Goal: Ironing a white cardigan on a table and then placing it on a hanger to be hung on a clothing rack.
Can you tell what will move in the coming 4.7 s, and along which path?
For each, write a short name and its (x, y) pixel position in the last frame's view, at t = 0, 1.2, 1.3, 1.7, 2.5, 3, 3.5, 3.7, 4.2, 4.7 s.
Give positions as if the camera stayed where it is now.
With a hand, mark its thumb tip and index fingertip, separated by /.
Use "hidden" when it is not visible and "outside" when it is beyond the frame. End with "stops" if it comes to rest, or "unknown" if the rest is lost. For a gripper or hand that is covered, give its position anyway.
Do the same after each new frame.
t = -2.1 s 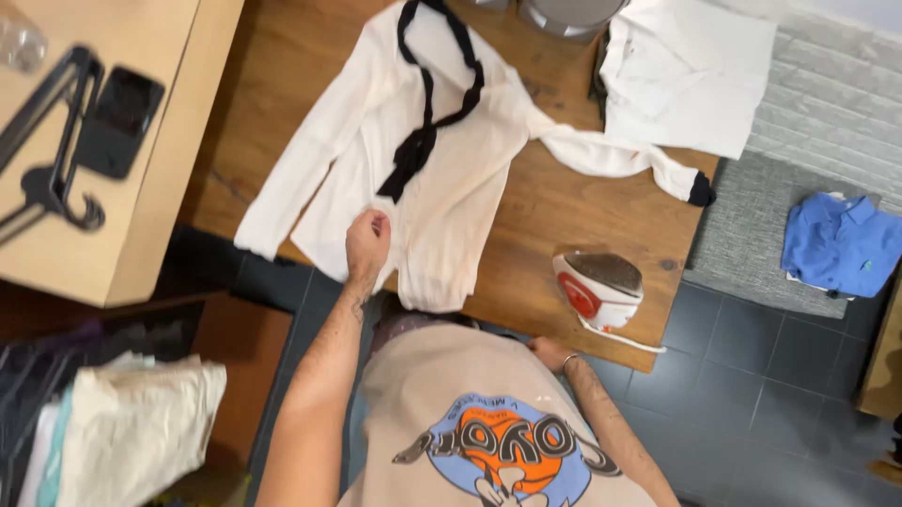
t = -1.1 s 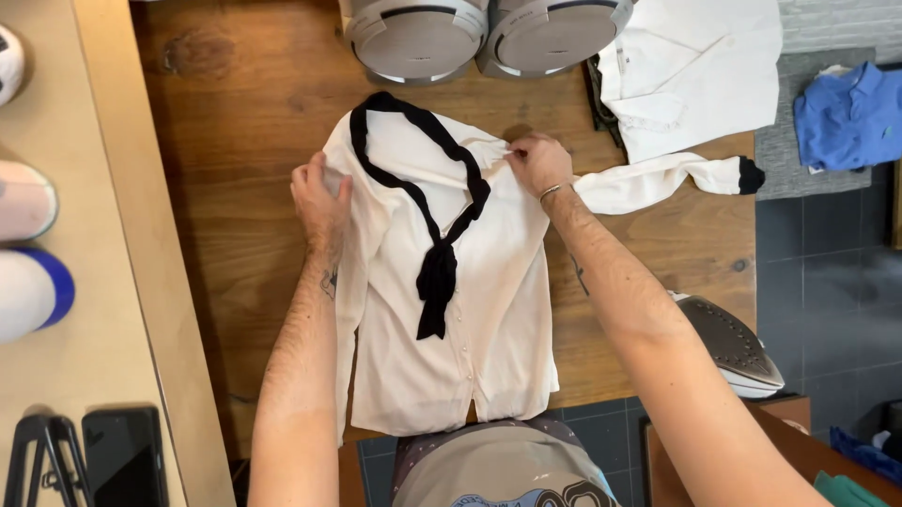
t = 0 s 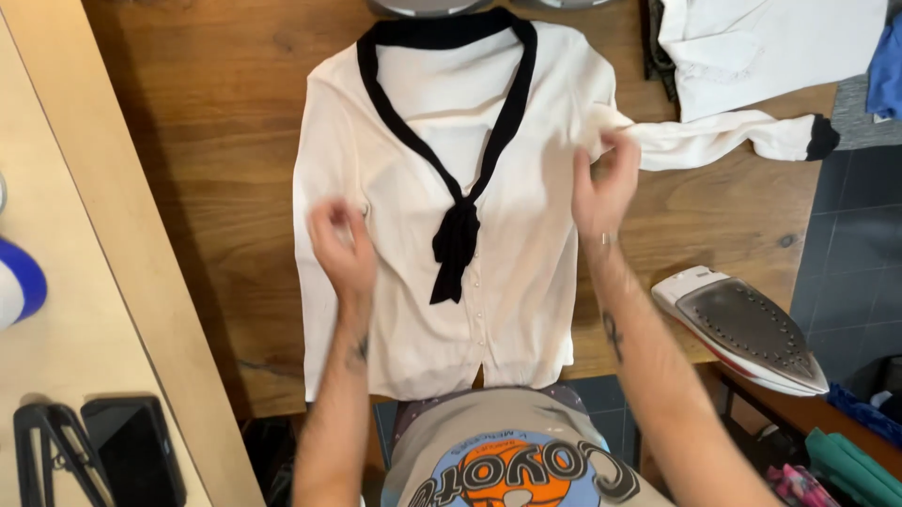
white cardigan with black tie collar: (454, 225) (457, 221) (459, 225) (463, 246) (470, 274) (469, 246) (473, 245) (482, 260) (475, 269) (471, 271)
left hand: (351, 208)/(346, 204) (361, 350)/(353, 346) (356, 354)/(346, 353) (441, 412)/(437, 391) (396, 359)/(391, 351) (439, 395)/(442, 381) (404, 394)/(407, 391) (406, 406)/(399, 411) (390, 413)/(384, 411) (391, 407)/(380, 410)
right hand: (582, 151)/(605, 136) (583, 325)/(593, 319) (582, 327)/(596, 320) (558, 359)/(563, 356) (579, 354)/(577, 341) (551, 341)/(539, 307) (579, 371)/(587, 367) (585, 380)/(592, 378) (572, 395)/(578, 393) (568, 401)/(575, 396)

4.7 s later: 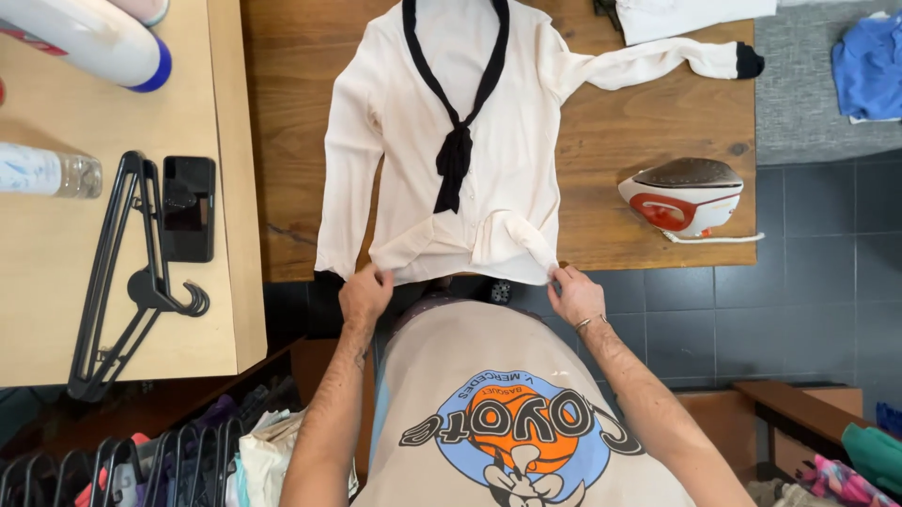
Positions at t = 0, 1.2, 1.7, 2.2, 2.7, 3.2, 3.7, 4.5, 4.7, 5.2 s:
white cardigan with black tie collar: (462, 148) (465, 154) (464, 159) (463, 153) (462, 146) (459, 140) (456, 123) (452, 96) (451, 96) (454, 112)
left hand: (388, 273)/(379, 281) (424, 248)/(421, 235) (443, 278)/(434, 280) (449, 268)/(439, 271) (391, 165)/(392, 165) (377, 53)/(359, 37) (375, 3)/(366, 11) (390, 71)/(384, 40) (384, 110)/(375, 84) (380, 137)/(374, 133)
right hand: (548, 287)/(555, 281) (491, 253)/(485, 246) (495, 252)/(502, 213) (495, 315)/(492, 314) (529, 162)/(526, 158) (528, 28)/outside outside (498, 81)/(516, 48) (503, 109)/(520, 79) (541, 157)/(550, 162)

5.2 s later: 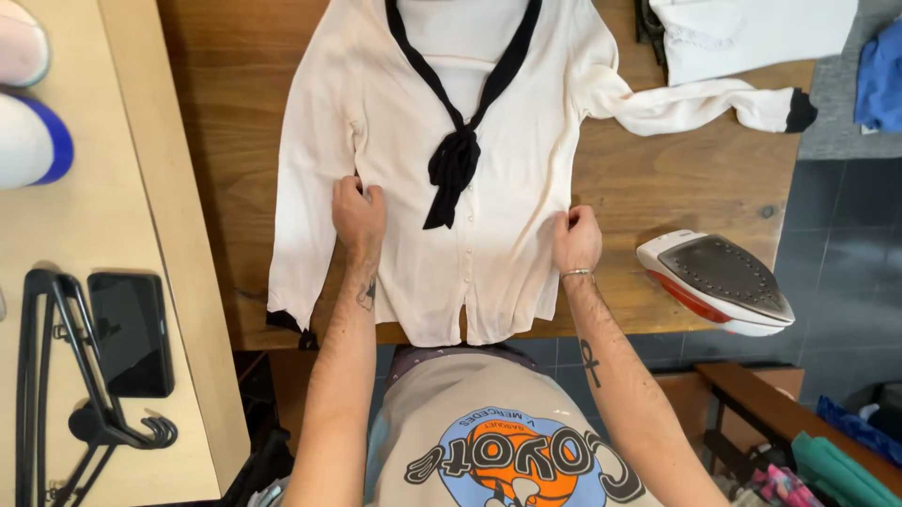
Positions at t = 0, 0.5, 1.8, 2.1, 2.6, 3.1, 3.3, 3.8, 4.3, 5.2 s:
white cardigan with black tie collar: (459, 158) (461, 161) (465, 177) (462, 180) (464, 195) (465, 188) (472, 192) (469, 193) (469, 193) (464, 174)
left hand: (370, 190)/(362, 186) (364, 156)/(365, 131) (371, 302)/(365, 295) (359, 310)/(352, 303) (462, 354)/(446, 345) (458, 356)/(452, 348) (469, 362)/(457, 350) (493, 329)/(489, 324) (538, 266)/(530, 263) (585, 74)/(580, 76)
right hand: (558, 212)/(566, 217) (549, 260)/(562, 260) (561, 313)/(564, 309) (570, 310)/(572, 305) (510, 344)/(514, 333) (482, 348)/(486, 341) (483, 360)/(480, 349) (557, 387)/(553, 379) (706, 363)/(707, 366) (802, 110)/(803, 108)

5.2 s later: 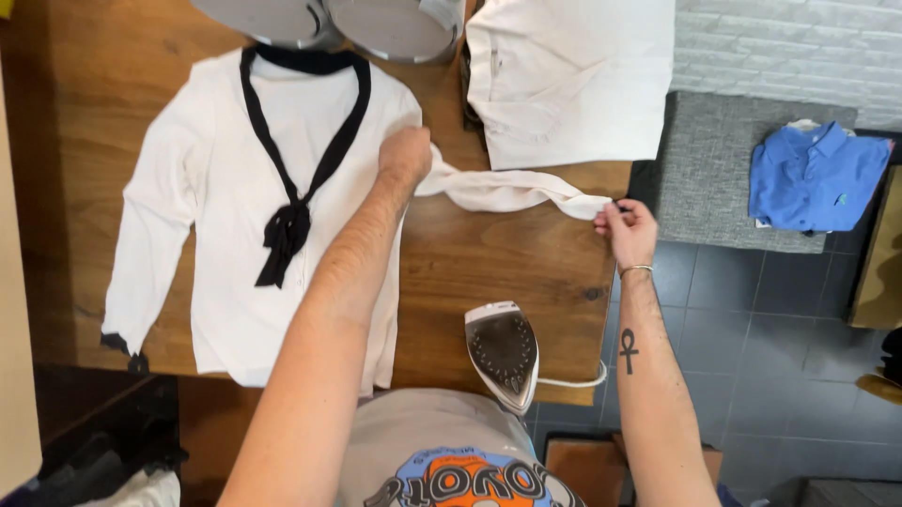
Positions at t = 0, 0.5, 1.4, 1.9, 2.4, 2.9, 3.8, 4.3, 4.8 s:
white cardigan with black tie collar: (296, 223) (297, 223) (298, 230) (307, 223) (295, 232) (303, 227) (306, 228) (317, 215) (306, 231)
left hand: (423, 146)/(423, 147) (380, 266)/(373, 271) (415, 363)/(406, 361) (397, 339)/(394, 341) (397, 370)/(396, 366) (306, 397)/(303, 403) (209, 372)/(204, 374) (203, 348)/(204, 346) (204, 322)/(192, 311)
right hand: (609, 204)/(614, 202) (614, 220)/(623, 217) (527, 191)/(539, 173) (350, 486)/(348, 483) (403, 390)/(418, 377) (394, 365)/(410, 357) (395, 375)/(406, 375) (376, 373)/(383, 365) (356, 358)/(353, 339)

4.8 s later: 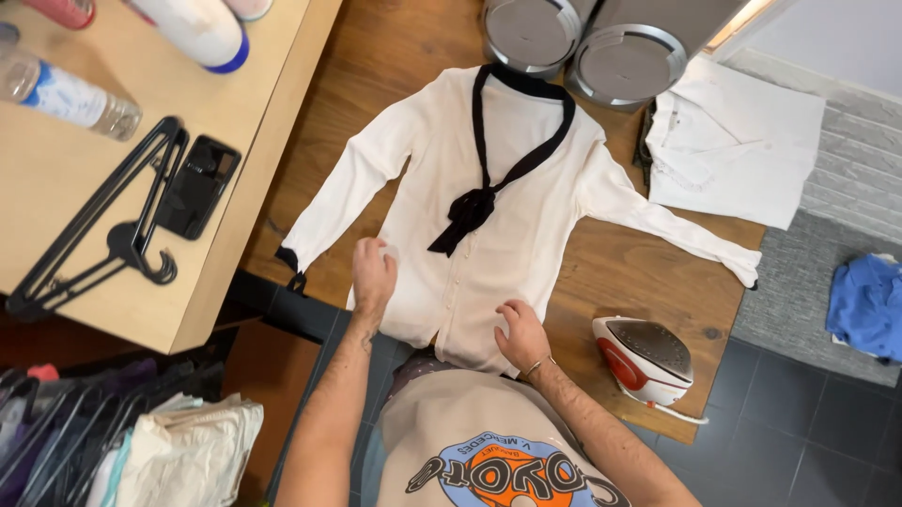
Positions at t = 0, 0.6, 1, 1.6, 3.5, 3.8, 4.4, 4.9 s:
red and white iron: (643, 359) (643, 359) (643, 359) (643, 359) (643, 359) (643, 359) (608, 338) (528, 253)
left hand: (386, 258)/(384, 245) (454, 117)/(464, 94) (466, 109)/(467, 78) (499, 193)/(514, 164) outside (448, 371)/(458, 344) (420, 335)/(427, 314) (446, 237)/(456, 225)
right hand: (498, 329)/(499, 312) (478, 292)/(509, 272) (473, 293)/(507, 278) (454, 324)/(485, 307) (599, 424)/(607, 427) (614, 396)/(666, 390) (600, 342)/(611, 355) (535, 230)/(558, 231)

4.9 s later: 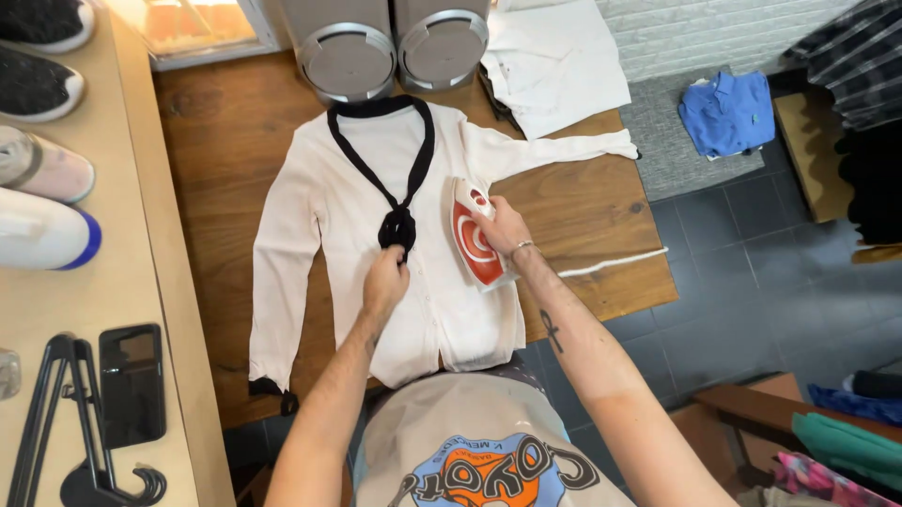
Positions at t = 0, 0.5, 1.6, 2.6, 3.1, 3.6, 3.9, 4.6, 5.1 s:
red and white iron: (476, 234) (451, 194) (451, 151) (448, 149) (454, 168) (454, 194) (458, 203) (482, 225) (472, 233)
left hand: (402, 266)/(403, 251) (411, 189)/(402, 183) (420, 212)/(419, 192) (413, 208)/(410, 185) (410, 206)/(408, 183) (409, 206)/(408, 182) (411, 207)/(409, 184) (411, 209)/(410, 186) (420, 261)/(418, 237)
right hand: (470, 212)/(487, 201) (451, 174)/(468, 168) (449, 130)/(464, 122) (443, 131)/(460, 123) (451, 150)/(469, 142) (452, 182)/(470, 171) (457, 192)/(475, 180) (479, 218)/(496, 203) (469, 229)/(477, 208)

